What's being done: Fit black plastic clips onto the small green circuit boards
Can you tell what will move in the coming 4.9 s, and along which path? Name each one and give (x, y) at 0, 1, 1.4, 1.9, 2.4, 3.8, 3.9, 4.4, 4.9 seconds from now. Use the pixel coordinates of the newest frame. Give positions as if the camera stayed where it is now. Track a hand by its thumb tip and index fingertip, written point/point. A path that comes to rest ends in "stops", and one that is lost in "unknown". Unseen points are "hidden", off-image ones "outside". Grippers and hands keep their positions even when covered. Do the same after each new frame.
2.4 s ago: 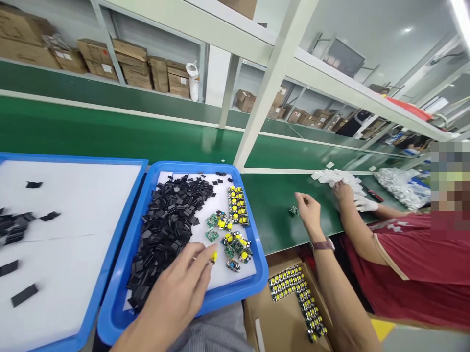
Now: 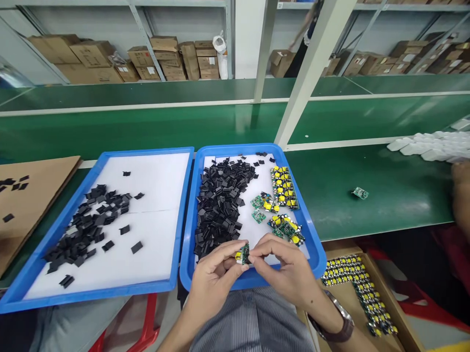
green circuit board with yellow transformer: (242, 255) (244, 260) (246, 262) (245, 259) (245, 258) (244, 261) (244, 260) (245, 266) (245, 266)
black plastic clip: (249, 256) (249, 261) (252, 261) (251, 257) (251, 258) hidden hidden (252, 268) (249, 266)
left hand: (246, 265)/(246, 246) (249, 270)/(248, 252) (250, 269)/(252, 251) (247, 270)/(251, 248) (247, 268)/(249, 246) (244, 269)/(250, 251) (243, 268)/(249, 249) (248, 277)/(252, 255) (245, 274)/(249, 252)
right hand: (254, 258)/(249, 262) (253, 259)/(251, 266) (253, 261)/(254, 264) (252, 257)/(252, 260) (255, 257)/(249, 259) (256, 259)/(248, 265) (253, 256)/(247, 261) (255, 274)/(256, 264) (252, 272)/(253, 264)

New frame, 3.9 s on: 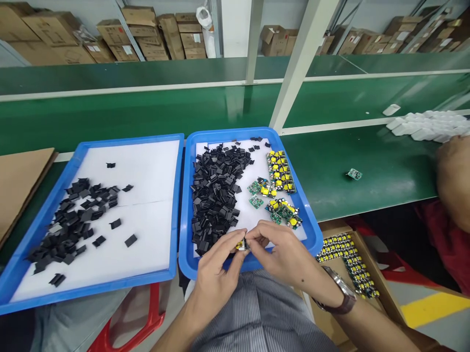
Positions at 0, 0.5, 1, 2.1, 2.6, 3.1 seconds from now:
green circuit board with yellow transformer: (242, 245) (231, 253) (224, 252) (205, 263) (212, 260) (215, 257)
left hand: (241, 253)/(247, 234) (247, 261)/(250, 240) (244, 259)/(247, 238) (250, 272)/(253, 248) (250, 269)/(255, 243) (246, 263)/(253, 245)
right hand: (251, 242)/(245, 246) (254, 259)/(255, 248) (251, 256)/(252, 249) (254, 278)/(251, 249) (252, 270)/(252, 247) (253, 265)/(246, 242)

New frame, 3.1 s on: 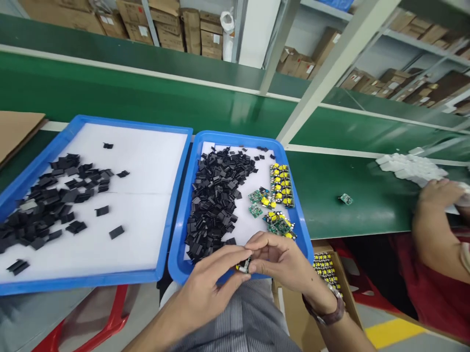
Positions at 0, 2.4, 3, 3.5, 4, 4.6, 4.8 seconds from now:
green circuit board with yellow transformer: (243, 266) hidden (352, 192) stops
green circuit board with yellow transformer: hidden (220, 265) (232, 244) (236, 245) (240, 247) stops
left hand: (242, 272)/(255, 254) (238, 262)/(241, 254) (237, 250)/(248, 235) (239, 252)/(244, 230) (240, 255)/(245, 236) (239, 257)/(246, 244) (238, 256)/(246, 245)

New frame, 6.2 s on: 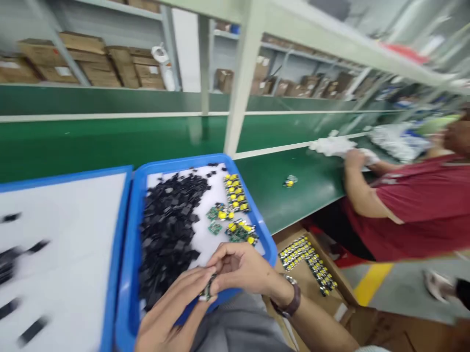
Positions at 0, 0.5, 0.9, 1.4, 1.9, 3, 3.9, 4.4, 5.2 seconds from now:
green circuit board with yellow transformer: (208, 288) (286, 196) (299, 176) (293, 188) stops
green circuit board with yellow transformer: hidden hidden hidden (233, 236) (170, 283) (180, 283) (184, 265) (190, 260) (204, 278)
black plastic clip: hidden hidden hidden hidden hidden (228, 269) (234, 259) (219, 265) (213, 274)
right hand: (219, 292)/(217, 264) (273, 199)/(277, 190) (289, 178)/(294, 178) (245, 226)/(239, 220) (204, 257)/(209, 254) (235, 274)/(226, 267) (240, 258)/(235, 258) (227, 266)/(219, 266) (220, 274)/(214, 274)

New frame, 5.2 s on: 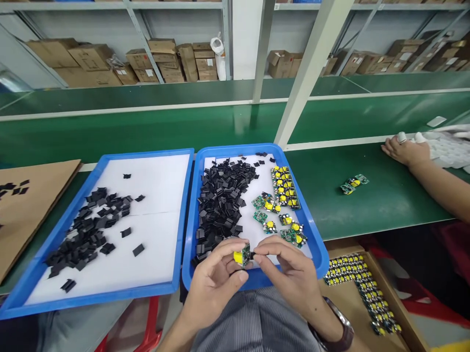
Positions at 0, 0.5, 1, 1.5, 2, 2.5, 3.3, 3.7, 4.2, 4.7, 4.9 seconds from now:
green circuit board with yellow transformer: (242, 256) (246, 260) (246, 260) (244, 261) (245, 261) (250, 262) (248, 271) (251, 258) (256, 270) stops
black plastic clip: (252, 255) (253, 255) (252, 255) (250, 258) (253, 260) (256, 262) (254, 270) (257, 269) (260, 269) (257, 266) (256, 264)
left hand: (244, 269)/(244, 248) (248, 270)/(250, 251) (247, 266)/(254, 253) (246, 268)/(250, 254) (246, 268)/(251, 253) (249, 270)/(255, 253) (248, 282)/(256, 261) (249, 270)/(256, 247) (254, 281)/(260, 257) (251, 278)/(257, 258) (252, 282)/(260, 259)
right hand: (259, 257)/(254, 255) (255, 260)/(254, 260) (257, 256)/(255, 260) (252, 256)/(252, 259) (254, 256)/(252, 263) (256, 260)/(255, 259) (255, 280)/(256, 258) (259, 266)/(256, 246) (262, 270)/(265, 274) stops

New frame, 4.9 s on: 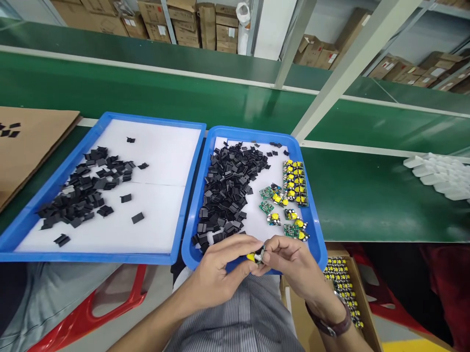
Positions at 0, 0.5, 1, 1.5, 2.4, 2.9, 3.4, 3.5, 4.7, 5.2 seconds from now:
green circuit board with yellow transformer: (257, 256) (254, 255) (246, 262) (250, 259) (326, 224) (375, 185) (397, 183) (409, 181) stops
green circuit board with yellow transformer: (274, 219) (274, 219) (274, 219) (274, 219) (274, 219) (274, 219) (274, 219) (270, 220) (232, 226) (247, 248)
black plastic clip: hidden hidden hidden hidden hidden hidden hidden hidden (246, 234) (252, 245)
left hand: (252, 267)/(266, 247) (248, 263)/(265, 245) (242, 257)/(262, 251) (257, 267)/(266, 247) (275, 265)/(290, 240) unknown
right hand: (261, 257)/(264, 261) (262, 257)/(264, 262) (261, 257)/(263, 262) (263, 261)/(265, 257) (310, 224)/(309, 212) (368, 178)/(369, 177) (371, 169)/(374, 172) (358, 169)/(359, 168) (251, 235)/(250, 235) (261, 258)/(255, 238)

